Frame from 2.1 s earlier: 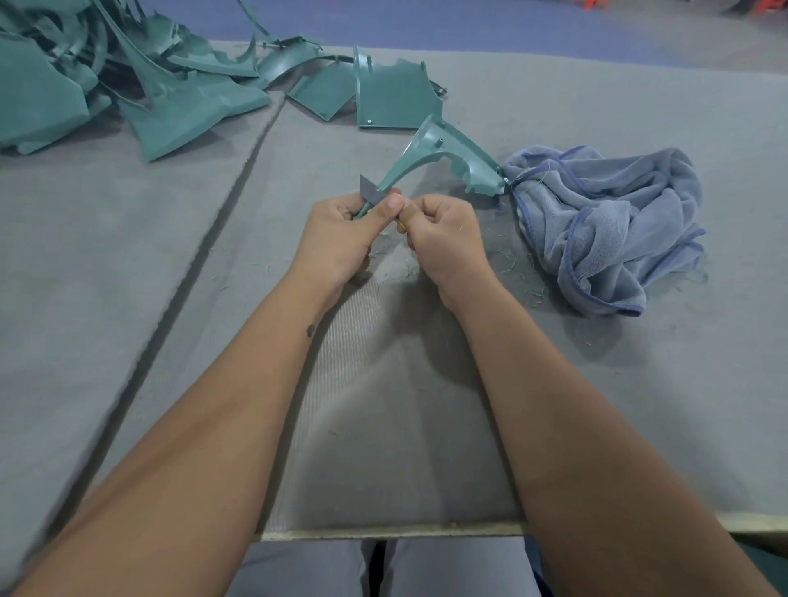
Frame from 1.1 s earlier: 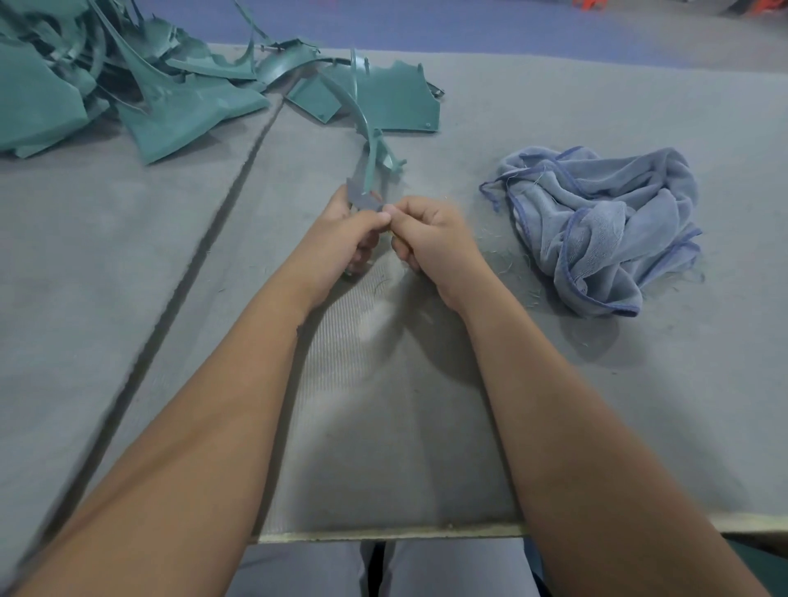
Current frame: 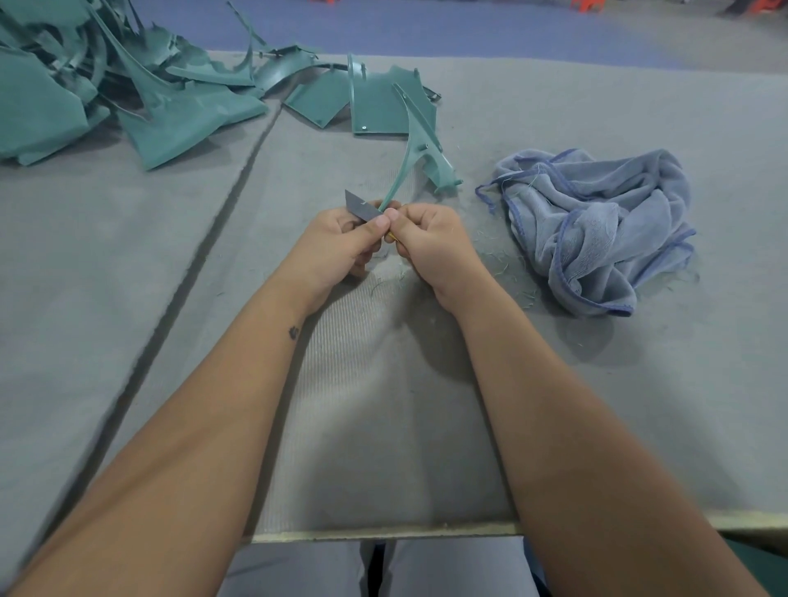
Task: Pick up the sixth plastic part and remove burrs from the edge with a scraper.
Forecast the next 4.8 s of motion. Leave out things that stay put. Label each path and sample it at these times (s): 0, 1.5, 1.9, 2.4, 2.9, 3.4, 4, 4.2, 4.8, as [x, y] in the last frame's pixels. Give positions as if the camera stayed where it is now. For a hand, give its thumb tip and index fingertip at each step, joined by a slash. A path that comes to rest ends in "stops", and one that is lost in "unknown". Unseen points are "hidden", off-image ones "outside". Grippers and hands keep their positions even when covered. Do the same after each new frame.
teal plastic part: [422, 142] [423, 152] [427, 151] [427, 149] [453, 159] [437, 152] [429, 155] [439, 154] [406, 172]
yellow-handled scraper blade: [376, 219] [383, 214] [384, 212] [385, 210] [425, 188] [408, 196] [393, 206] [391, 210] [382, 217]
left hand: [386, 218]/[399, 227] [385, 219]/[391, 235] [392, 204]/[394, 233] [392, 202]/[395, 231] [392, 196]/[401, 223] [373, 227]/[401, 197] [365, 207]/[368, 237] [382, 217]/[396, 233] [367, 215]/[383, 224]
right hand: [388, 213]/[387, 238] [390, 207]/[391, 237] [396, 206]/[393, 231] [396, 205]/[397, 229] [432, 185]/[424, 208] [411, 192]/[402, 211] [404, 203]/[392, 221] [397, 202]/[397, 227] [390, 209]/[379, 227]

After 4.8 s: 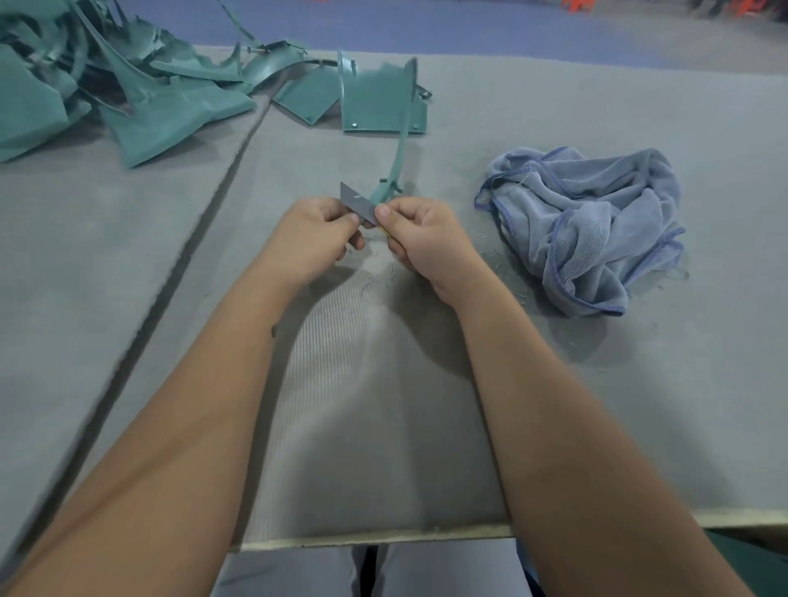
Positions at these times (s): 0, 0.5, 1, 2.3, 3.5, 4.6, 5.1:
teal plastic part: [396, 170] [399, 168] [408, 154] [406, 181] [401, 155] [394, 170] [403, 164]
yellow-handled scraper blade: [372, 215] [379, 203] [402, 192] [455, 174] [379, 198] [431, 165] [366, 214]
left hand: [357, 214]/[373, 223] [384, 200]/[376, 225] [383, 196]/[352, 232] [368, 223]/[341, 255] [365, 201]/[370, 193] [375, 185]/[383, 215] [372, 218]/[373, 226]
right hand: [380, 208]/[369, 226] [388, 201]/[383, 220] [407, 189]/[397, 208] [456, 168]/[445, 177] [385, 192]/[388, 217] [435, 160]/[427, 176] [372, 206]/[392, 230]

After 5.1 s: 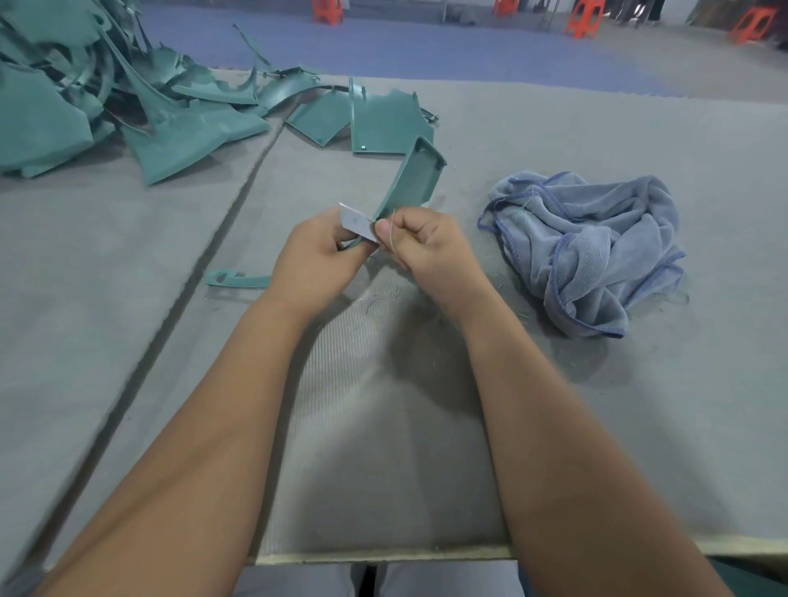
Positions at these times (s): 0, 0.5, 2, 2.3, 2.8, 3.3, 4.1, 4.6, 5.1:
teal plastic part: [410, 187] [394, 211] [401, 206] [395, 207] [401, 204] [405, 196] [407, 204] [411, 201] [412, 211]
yellow-handled scraper blade: [373, 234] [421, 184] [422, 177] [407, 200] [424, 182] [480, 154] [474, 170] [487, 159] [455, 150]
left hand: [379, 237]/[380, 245] [375, 239]/[378, 246] [379, 219]/[396, 194] [370, 214]/[389, 201] [375, 222]/[390, 198] [372, 219]/[388, 196] [379, 225]/[399, 206] [382, 223]/[400, 206] [373, 201]/[373, 216]
right hand: [380, 226]/[398, 250] [424, 181]/[424, 204] [429, 169]/[421, 196] [412, 191]/[409, 218] [430, 171]/[423, 197] [463, 165]/[465, 177] [430, 177]/[436, 174] [473, 173]/[466, 173] [457, 151]/[442, 160]

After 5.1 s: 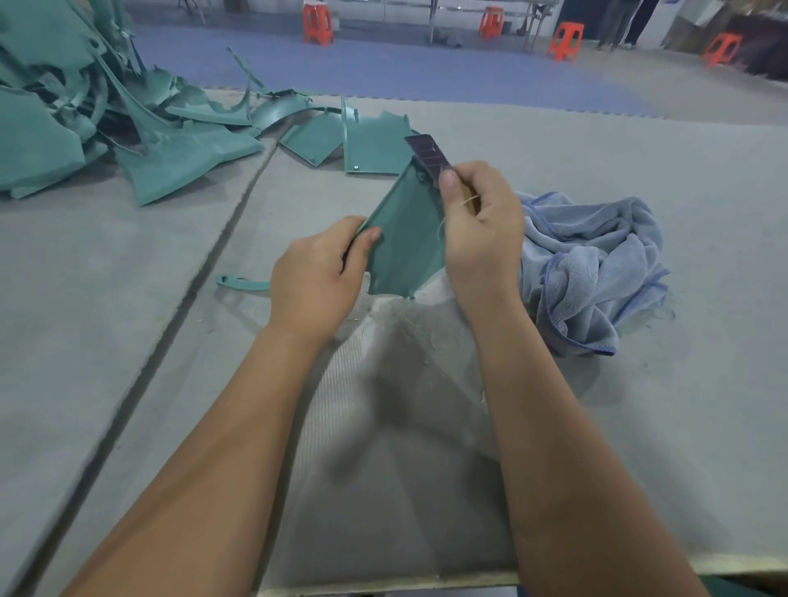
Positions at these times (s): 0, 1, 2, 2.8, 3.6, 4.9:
teal plastic part: [405, 234] [395, 242] [395, 239] [380, 217] [329, 192] [349, 195]
yellow-handled scraper blade: [447, 176] [410, 198] [462, 212] [432, 230] [423, 223] [365, 273]
left hand: [368, 225]/[367, 238] [361, 227]/[347, 259] [341, 219]/[337, 212] [370, 251]/[349, 228] [323, 233]/[303, 215] [345, 247]/[351, 222]
right hand: [449, 176]/[435, 185] [417, 191]/[420, 216] [440, 215]/[445, 220] [403, 247]/[405, 247] [421, 236]/[410, 240] [372, 259]/[374, 286]

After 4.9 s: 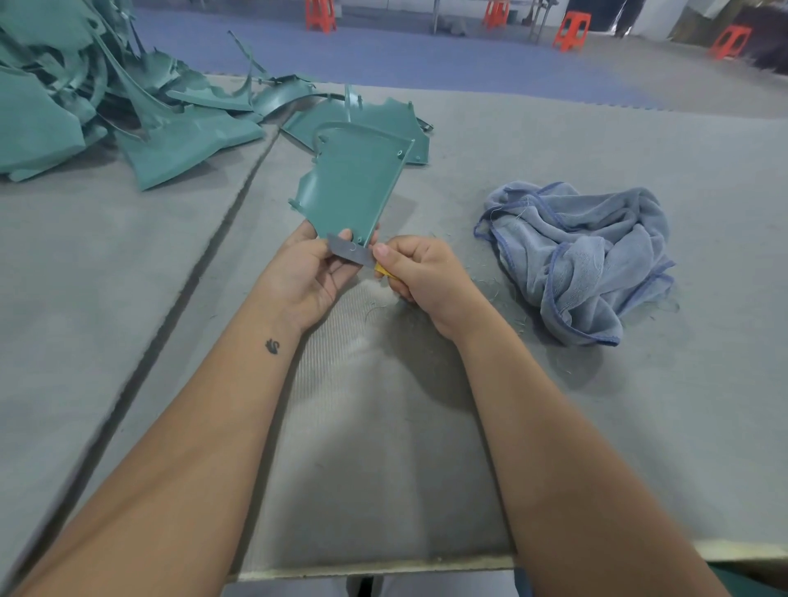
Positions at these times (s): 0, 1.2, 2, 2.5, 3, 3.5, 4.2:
teal plastic part: [353, 181] [346, 189] [358, 202] [353, 198] [348, 197] [364, 201] [356, 201]
yellow-handled scraper blade: [369, 260] [378, 255] [452, 212] [416, 233] [423, 228] [437, 211] [422, 216]
left hand: [349, 233]/[356, 209] [352, 246]/[352, 216] [333, 237]/[338, 211] [330, 234]/[335, 209] [326, 233]/[330, 210] [331, 235]/[346, 218] [331, 237]/[348, 224]
right hand: [377, 246]/[379, 273] [388, 241]/[391, 268] [460, 204]/[428, 219] [421, 231]/[415, 245] [428, 230]/[425, 245] [440, 213]/[434, 227] [423, 221]/[416, 227]

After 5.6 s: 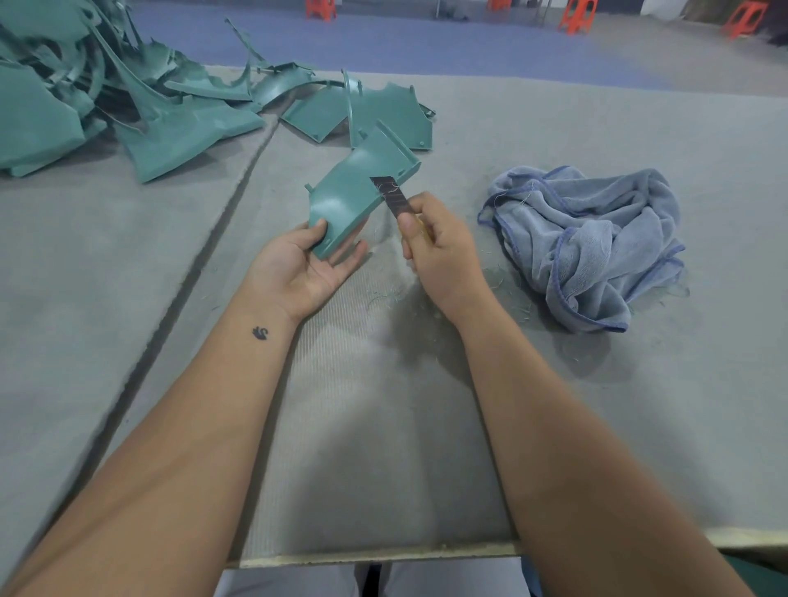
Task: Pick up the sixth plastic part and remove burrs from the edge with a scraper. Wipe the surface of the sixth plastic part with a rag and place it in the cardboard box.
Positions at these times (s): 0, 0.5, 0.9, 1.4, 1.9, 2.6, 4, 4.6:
teal plastic part: [359, 185] [359, 184] [354, 183] [357, 186] [356, 183] [362, 175] [337, 181] [320, 177]
yellow-handled scraper blade: [403, 209] [404, 211] [397, 218] [370, 249] [367, 257] [365, 258] [383, 242] [426, 252]
left hand: [331, 226]/[346, 210] [328, 226]/[342, 208] [325, 227]/[335, 209] [328, 226]/[343, 211] [326, 220]/[344, 205] [331, 216]/[347, 200] [345, 227]/[351, 200] [335, 220]/[331, 186]
right hand: [405, 220]/[397, 230] [406, 220]/[402, 230] [400, 228]/[399, 235] [374, 251]/[372, 260] [370, 256]/[368, 265] [370, 264]/[366, 271] [389, 234]/[391, 251] [459, 202]/[456, 200]

